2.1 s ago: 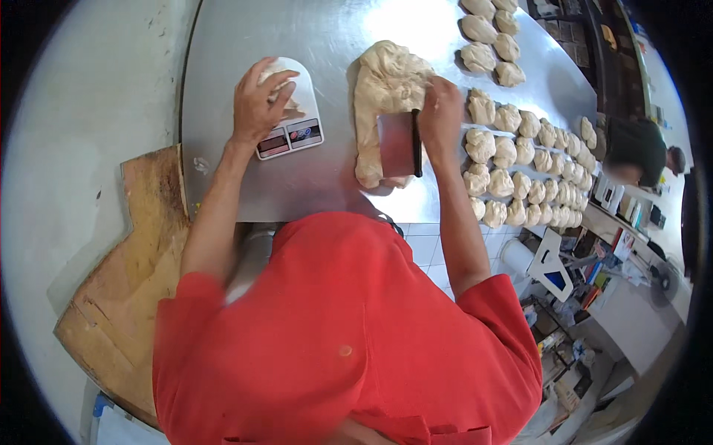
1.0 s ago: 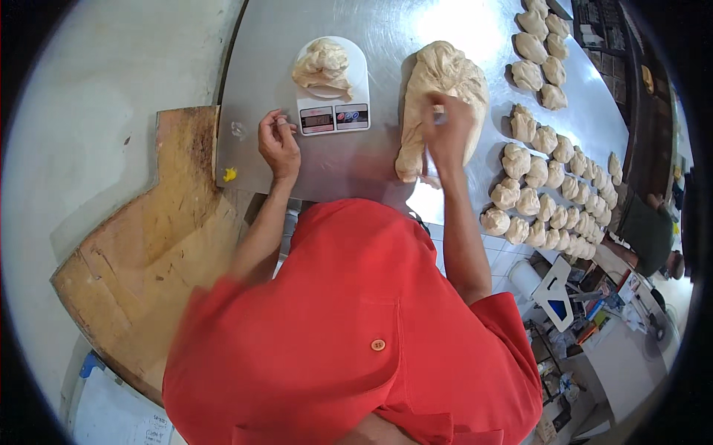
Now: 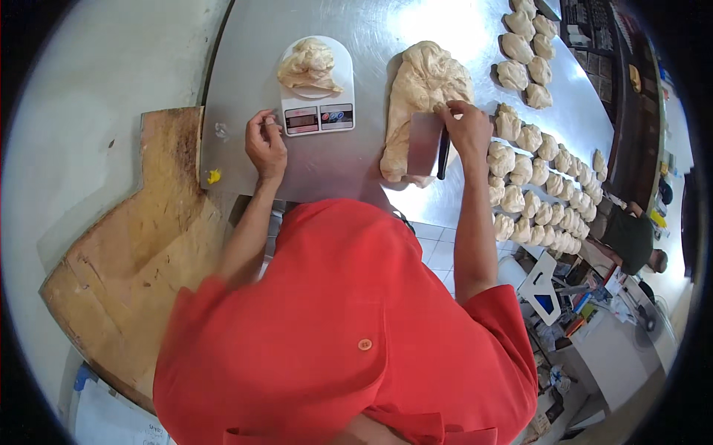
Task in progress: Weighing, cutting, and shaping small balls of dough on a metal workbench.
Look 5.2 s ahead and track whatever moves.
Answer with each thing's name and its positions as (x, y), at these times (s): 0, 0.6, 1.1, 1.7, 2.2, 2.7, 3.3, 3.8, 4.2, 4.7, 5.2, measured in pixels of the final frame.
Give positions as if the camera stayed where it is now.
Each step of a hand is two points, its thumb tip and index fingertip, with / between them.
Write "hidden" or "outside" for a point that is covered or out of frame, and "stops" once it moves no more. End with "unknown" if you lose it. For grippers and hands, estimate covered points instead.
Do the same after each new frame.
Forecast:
dough ball: (309, 67) (309, 67) (309, 67) (309, 67) (309, 67) (309, 67) (311, 63) (259, 54) (356, 93) (388, 108) (471, 12)
left hand: (268, 124)/(268, 115) (347, 168)/(350, 163) (327, 164)/(328, 163) (317, 152)/(317, 149) (348, 170)/(352, 165) (341, 173)/(341, 172) (350, 86)/(349, 59) (249, 30)/(254, 27) (367, 60)/(383, 58) (390, 103)/(419, 69) outside
right hand: (451, 107)/(453, 101) (357, 176)/(352, 168) (349, 103)/(348, 93) (352, 35)/(352, 32) (357, 179)/(354, 169) (356, 179)/(352, 171) (457, 101)/(456, 85) (411, 107)/(414, 93) (388, 63)/(362, 64) (462, 88)/(428, 62) (477, 2)/(474, 0)

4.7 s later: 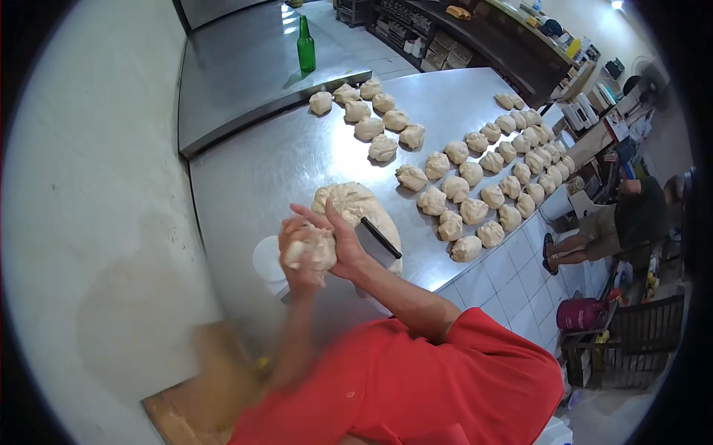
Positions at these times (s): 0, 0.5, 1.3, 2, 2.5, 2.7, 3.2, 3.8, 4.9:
metal dough scraper with black handle: (377, 241) (377, 241) (372, 246) (447, 213) (399, 246) (367, 273) (377, 274) (434, 282) (419, 233)
large mass of dough: (356, 214) (356, 214) (356, 214) (349, 227) (350, 232) (349, 227) stops
dough ball: (311, 251) (314, 150) (327, 121) stops
dough ball: hidden hidden hidden hidden hidden hidden (370, 289) (375, 292) (269, 257)
left hand: (301, 249)/(306, 217) (278, 165)/(279, 153) (347, 264)/(342, 260) (394, 258)/(353, 253) (375, 299)/(365, 282) (376, 299)/(365, 285) (382, 288)/(359, 268) (392, 299)/(391, 287) (356, 269)/(342, 272)
right hand: (323, 207)/(303, 210) (308, 141)/(310, 140) (386, 255)/(408, 245) (434, 214)/(432, 210) (390, 236)/(385, 222) (371, 268)/(362, 258) (382, 274)/(382, 263) (436, 278)/(443, 265) (424, 232)/(427, 223)

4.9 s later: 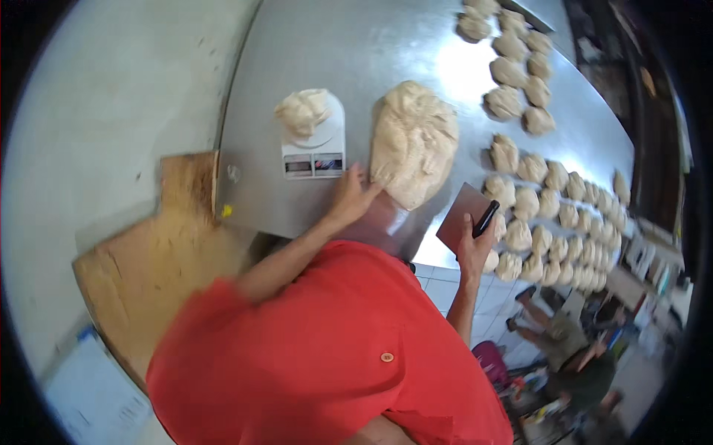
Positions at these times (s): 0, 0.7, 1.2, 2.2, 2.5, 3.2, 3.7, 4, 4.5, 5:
metal dough scraper with black handle: (467, 220) (417, 198) (423, 206) (354, 231) (389, 234) (388, 211) (360, 200) (367, 228) (403, 227) (414, 223)
dough ball: (303, 112) (303, 112) (302, 90) (301, 143) (304, 110) (304, 110) (304, 110) (304, 110) (304, 110) (300, 101)
small dough scrap: hidden hidden hidden (362, 205) (362, 205) (361, 197) (354, 198) (334, 201) stops
left hand: (381, 185)/(367, 173) (378, 196)/(379, 184) (319, 107)/(311, 82) (305, 150)/(304, 134) (316, 110)/(311, 85) (356, 203)/(359, 189) (354, 206)/(353, 195) (335, 214)/(330, 197) (364, 202)/(368, 184) (308, 103)/(289, 86)
right hand: (469, 214)/(479, 207) (423, 199)/(433, 188) (428, 204)/(442, 193) (378, 231)/(378, 221) (404, 237)/(407, 220) (393, 219)/(401, 202) (373, 210)/(379, 200) (389, 233)/(393, 223) (404, 235)/(411, 223) (418, 225)/(428, 216)

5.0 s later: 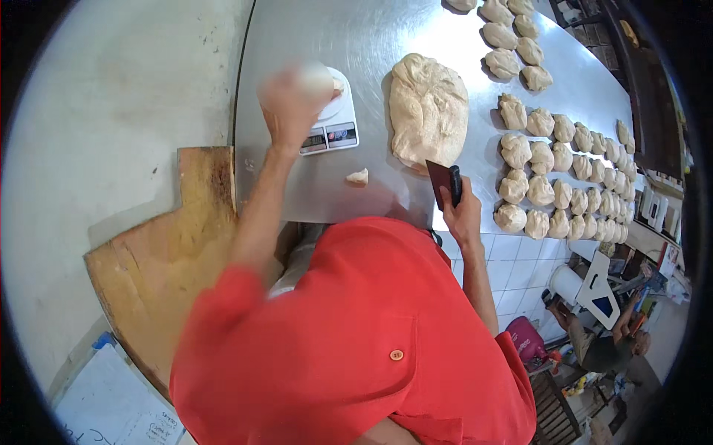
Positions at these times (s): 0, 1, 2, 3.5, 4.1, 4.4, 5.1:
metal dough scraper with black handle: (443, 185) (437, 122) stops
dough ball: (312, 82) (318, 89) (330, 83) (317, 91) stops
left hand: (321, 82)/(300, 68) (345, 144)/(345, 126) (336, 91)/(341, 67) (291, 129)/(281, 117) stops
right hand: (445, 190)/(453, 180) (377, 157)/(378, 152) (422, 72)/(418, 56) (348, 94)/(347, 85) (365, 96)/(354, 88) (422, 71)/(419, 66) (356, 86)/(359, 75)

